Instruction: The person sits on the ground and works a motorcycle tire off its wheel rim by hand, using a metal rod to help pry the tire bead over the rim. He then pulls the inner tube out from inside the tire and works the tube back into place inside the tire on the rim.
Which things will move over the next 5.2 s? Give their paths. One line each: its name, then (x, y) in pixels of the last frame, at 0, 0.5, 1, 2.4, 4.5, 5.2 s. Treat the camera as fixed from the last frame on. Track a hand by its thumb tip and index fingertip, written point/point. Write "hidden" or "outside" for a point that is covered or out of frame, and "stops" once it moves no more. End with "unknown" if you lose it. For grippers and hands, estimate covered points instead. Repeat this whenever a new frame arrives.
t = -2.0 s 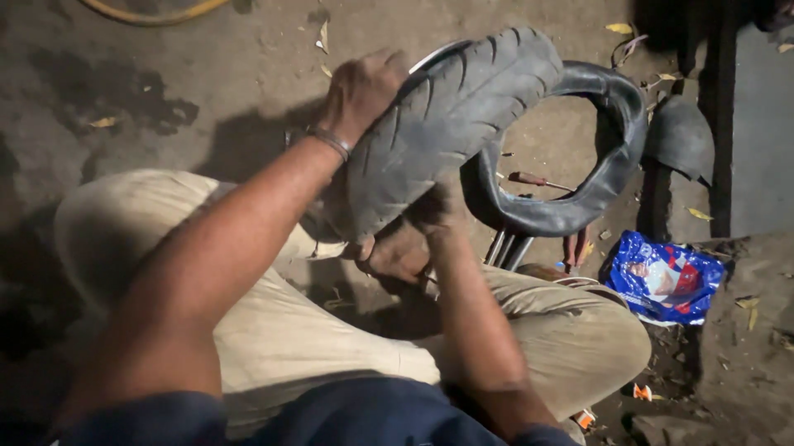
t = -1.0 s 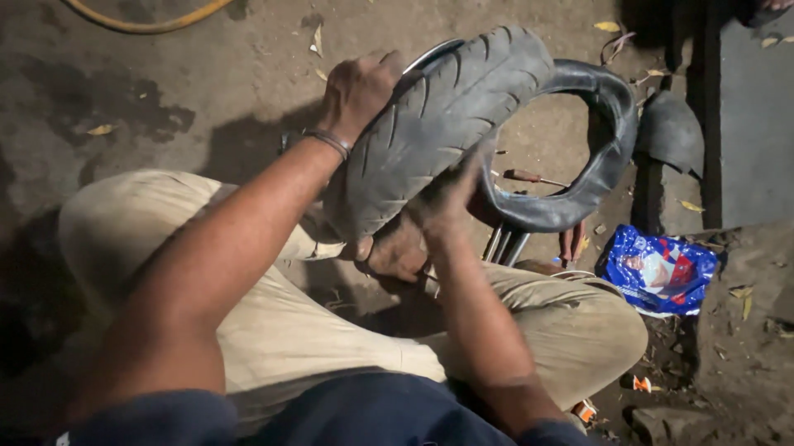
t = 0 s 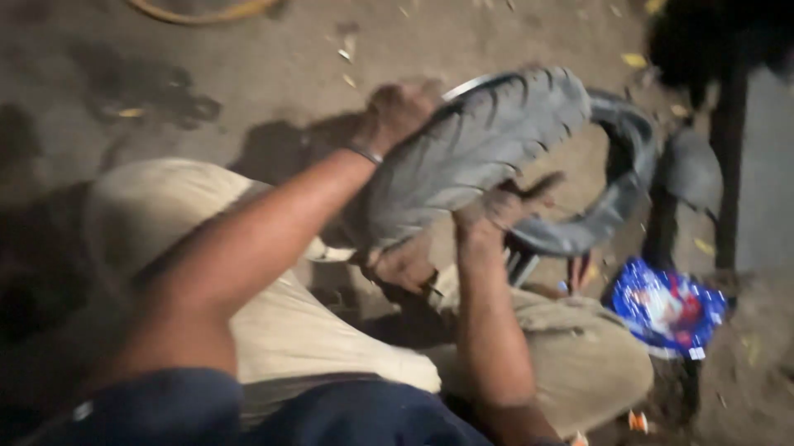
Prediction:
motorcycle wheel with tire: (471, 151) (468, 148) (454, 146) (423, 113) (472, 189) (472, 189)
black rubber inner tube: (583, 173) (583, 173) (583, 173) (568, 178) (419, 190) (434, 185)
left hand: (434, 98)/(436, 89) (437, 95)/(431, 90) (429, 95)/(427, 87) (302, 29)/(282, 38) (383, 175)/(383, 168) (483, 241)/(476, 214)
right hand: (551, 186)/(508, 138) (502, 189)/(455, 154) (449, 189)/(422, 167) (505, 169)/(509, 174) (563, 196)/(558, 194) (538, 190)/(535, 182)

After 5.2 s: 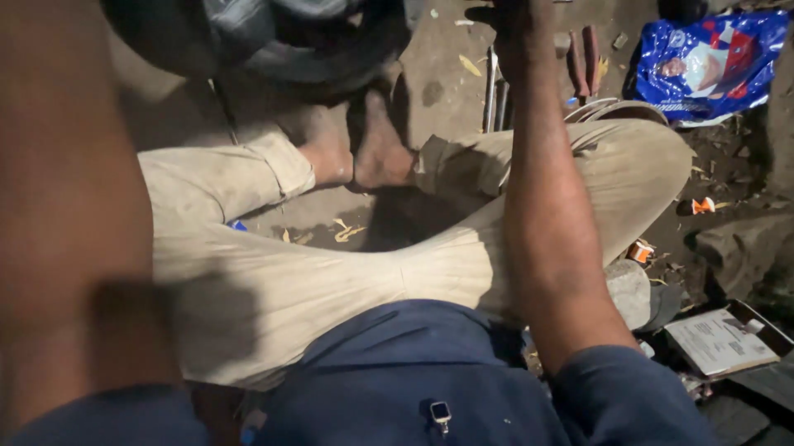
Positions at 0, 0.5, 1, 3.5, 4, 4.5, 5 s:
black rubber inner tube: (267, 37) hidden hidden hidden outside outside outside
small brown-handled valve tool: hidden hidden (408, 182) hidden hidden (448, 124) hidden
left hand: (403, 86)/(391, 58) (371, 150)/(365, 115) (250, 175)/(245, 156) unknown

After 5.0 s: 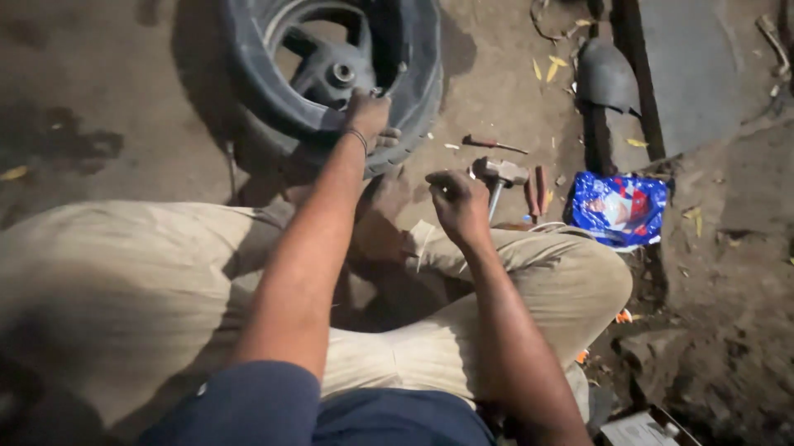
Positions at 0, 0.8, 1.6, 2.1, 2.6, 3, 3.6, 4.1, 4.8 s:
black rubber inner tube: (335, 50) (331, 43) (351, 148) (339, 145) (347, 146) (363, 150) (352, 158) (357, 128) (331, 127)
small brown-handled valve tool: hidden hidden hidden hidden hidden hidden hidden (421, 128) (392, 138)
left hand: (386, 99)/(379, 93) (375, 59)/(355, 49) (317, 132)/(326, 128) (316, 124)/(323, 109) (321, 125)/(327, 107) (332, 132)/(338, 112) (311, 130)/(312, 99) (345, 128)/(348, 114) (352, 162)/(357, 152)
right hand: (432, 188)/(431, 178) (434, 186)/(430, 176) (394, 166)/(391, 149) (351, 171)/(357, 158) (361, 155)/(360, 156) (385, 135)/(388, 147) (411, 129)/(424, 132) (426, 132)/(422, 119) (375, 174)/(369, 154)

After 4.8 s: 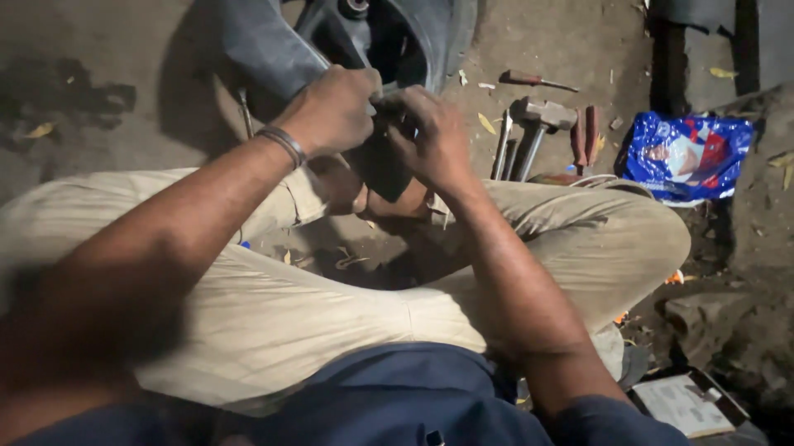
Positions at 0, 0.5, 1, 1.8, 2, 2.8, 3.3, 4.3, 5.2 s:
black rubber inner tube: (341, 68) (335, 66) (346, 55) (346, 68) (347, 71) (347, 54) stops
small brown-handled valve tool: (410, 79) (379, 91) (398, 81) (404, 95) (401, 97) (398, 108) (398, 109) (396, 111) (391, 112)
left hand: (366, 110)/(372, 98) (369, 105)/(370, 87) (374, 116)/(375, 106) (373, 131)/(365, 127) (368, 129)/(362, 125) (367, 135)/(360, 134) (367, 138)/(357, 135) (371, 139)/(360, 133) (371, 139)/(366, 131)
right hand: (390, 123)/(381, 100) (383, 130)/(371, 96) (407, 103)/(414, 69) (400, 106)/(403, 87) (394, 112)/(403, 92) (389, 108)/(394, 111) (394, 113)/(393, 101) (385, 117)/(390, 112) (383, 126)/(386, 108)

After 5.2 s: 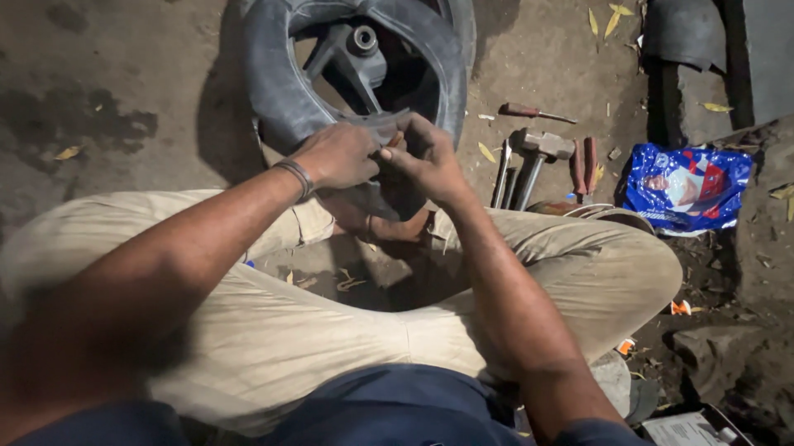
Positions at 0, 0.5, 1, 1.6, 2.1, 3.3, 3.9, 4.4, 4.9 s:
black rubber inner tube: (356, 87) (356, 90) (370, 82) (367, 75) (372, 81) (366, 113) (363, 95) (378, 95) (367, 98)
small brown-handled valve tool: (393, 141) (397, 142) (412, 132) (422, 125) (515, 112) hidden (496, 116) stops
left hand: (374, 165)/(370, 158) (376, 168)/(366, 163) (384, 152)/(382, 149) (391, 144)/(389, 142) (362, 146)/(362, 143) (409, 124)/(364, 118) (316, 1)/(326, 44) (401, 133)/(403, 103) (350, 66)/(366, 83)
right hand: (385, 154)/(389, 137) (388, 152)/(393, 144) (398, 132)/(411, 140) (411, 121)/(418, 127) (499, 108)/(513, 109) (434, 141)/(428, 119) (379, 185)/(380, 165) (432, 161)/(411, 179) (410, 164)/(398, 172)

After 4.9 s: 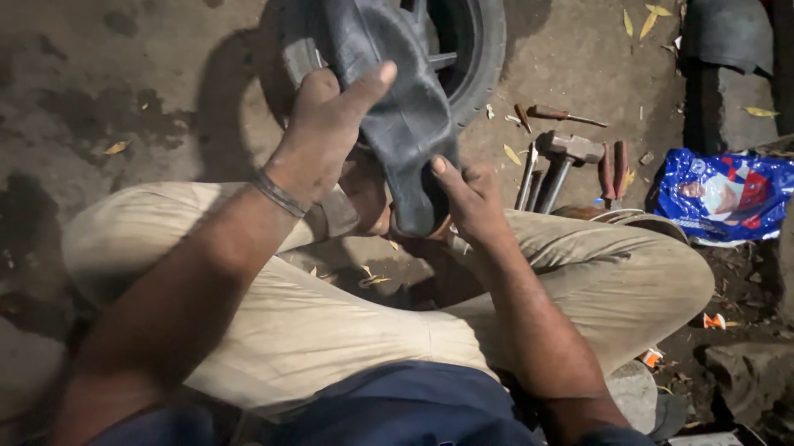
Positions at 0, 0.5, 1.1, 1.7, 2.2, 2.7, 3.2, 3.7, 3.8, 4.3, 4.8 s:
black rubber inner tube: (397, 99) (401, 96) (401, 95) (423, 114) (442, 131) (446, 131) (448, 134) (448, 137) (447, 138) (432, 136) (435, 131)
left hand: (383, 68)/(397, 84) (374, 41)/(383, 65) (382, 64)/(391, 68) (437, 139)/(395, 131) (438, 174)/(430, 133) (434, 164)/(441, 149) (433, 160)/(435, 142) (425, 161)/(428, 159) (425, 145)/(428, 143) (346, 115)/(347, 99) (418, 122)/(422, 155)
right hand: (436, 164)/(424, 172) (417, 205)/(414, 169) (427, 177)/(426, 161) (456, 136)/(435, 155) (462, 130)/(443, 143) (467, 126)/(450, 138) (468, 129)/(445, 140) (462, 128)/(453, 152) (464, 130)/(452, 149) (461, 131)/(443, 137) (459, 132)/(438, 137)

